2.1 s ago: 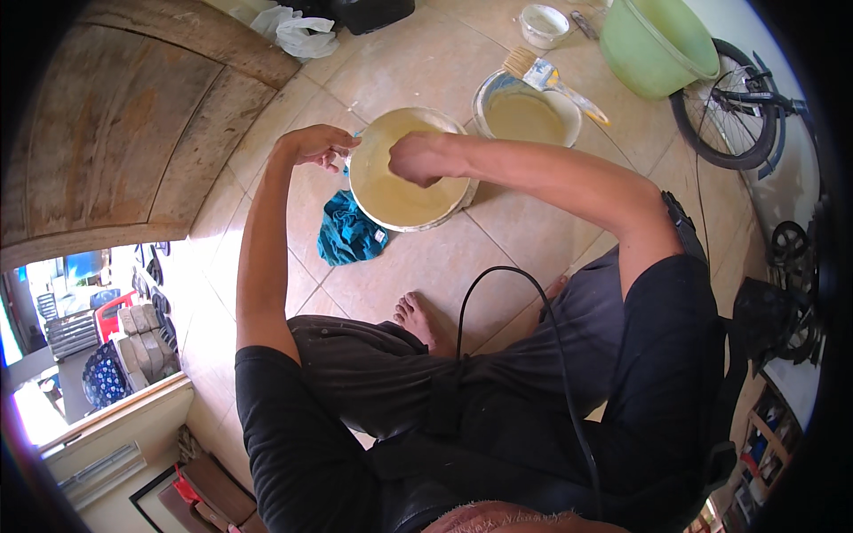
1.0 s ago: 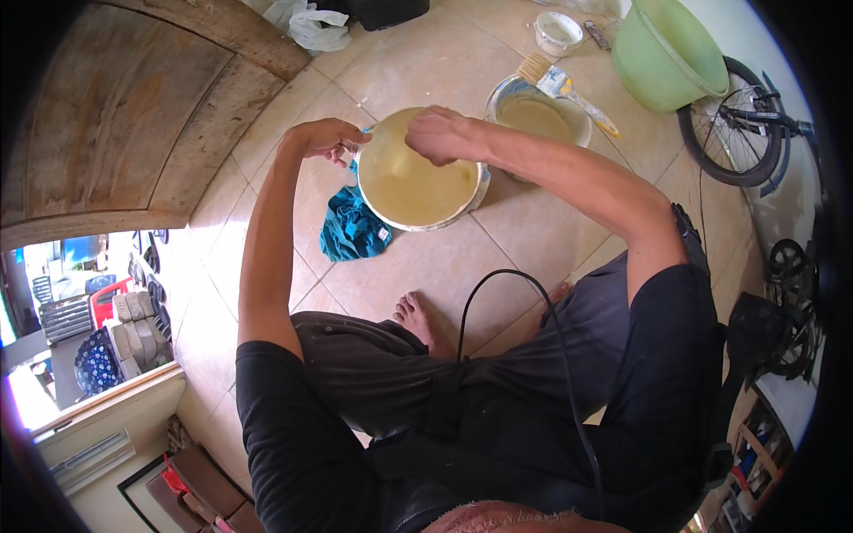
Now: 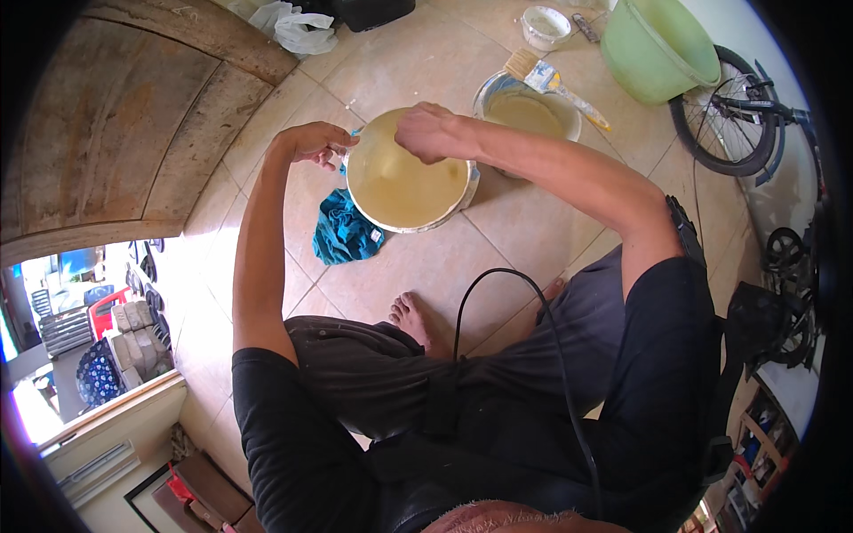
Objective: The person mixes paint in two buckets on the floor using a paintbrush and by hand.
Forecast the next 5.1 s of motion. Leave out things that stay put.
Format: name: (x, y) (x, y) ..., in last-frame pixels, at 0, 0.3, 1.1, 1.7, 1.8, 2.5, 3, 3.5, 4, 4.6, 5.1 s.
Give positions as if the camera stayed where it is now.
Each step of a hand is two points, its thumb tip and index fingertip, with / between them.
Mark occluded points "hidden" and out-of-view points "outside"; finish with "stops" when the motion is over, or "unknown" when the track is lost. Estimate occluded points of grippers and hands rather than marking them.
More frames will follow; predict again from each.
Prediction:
right hand: (426, 147)/(423, 147) (407, 173)/(401, 173) (416, 144)/(413, 141) (399, 161)/(400, 158) (400, 186)/(400, 184) (424, 148)/(424, 148) (415, 149)/(417, 150) (421, 148)/(418, 146) (420, 149)/(418, 148) (409, 146)/(403, 145) (399, 148)/(402, 143)

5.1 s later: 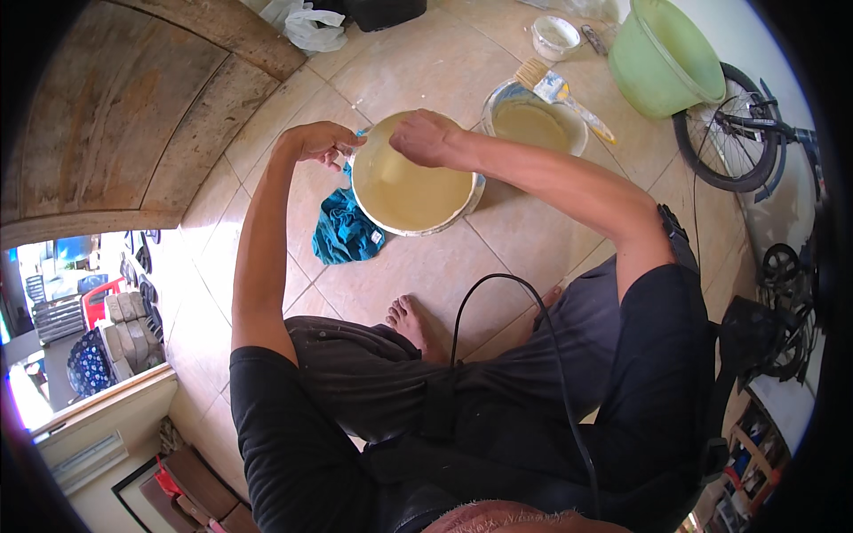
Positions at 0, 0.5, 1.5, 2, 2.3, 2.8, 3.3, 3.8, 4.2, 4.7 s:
right hand: (405, 150)/(408, 146) (407, 148)/(402, 147) (407, 157)/(410, 158) (409, 158)/(409, 157) (423, 151)/(425, 150) (424, 151)/(427, 151) (421, 148)/(420, 148) (417, 153)/(416, 151) (429, 157)/(428, 155) (424, 107)/(431, 107)

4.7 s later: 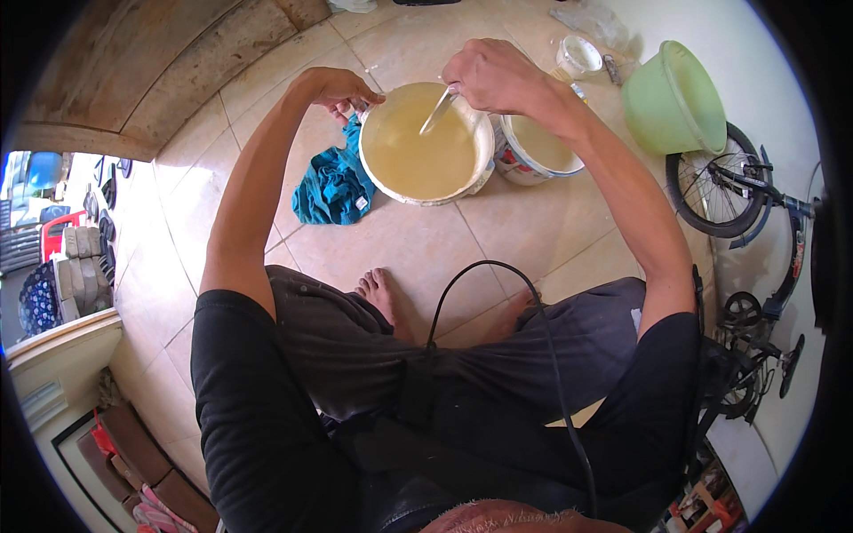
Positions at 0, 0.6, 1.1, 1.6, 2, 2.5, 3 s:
right hand: (459, 81)/(464, 84) (462, 87)/(465, 86) (423, 146)/(426, 151) (420, 140)/(418, 140) (433, 121)/(433, 122) (426, 123)/(426, 122) (421, 129)/(418, 127)

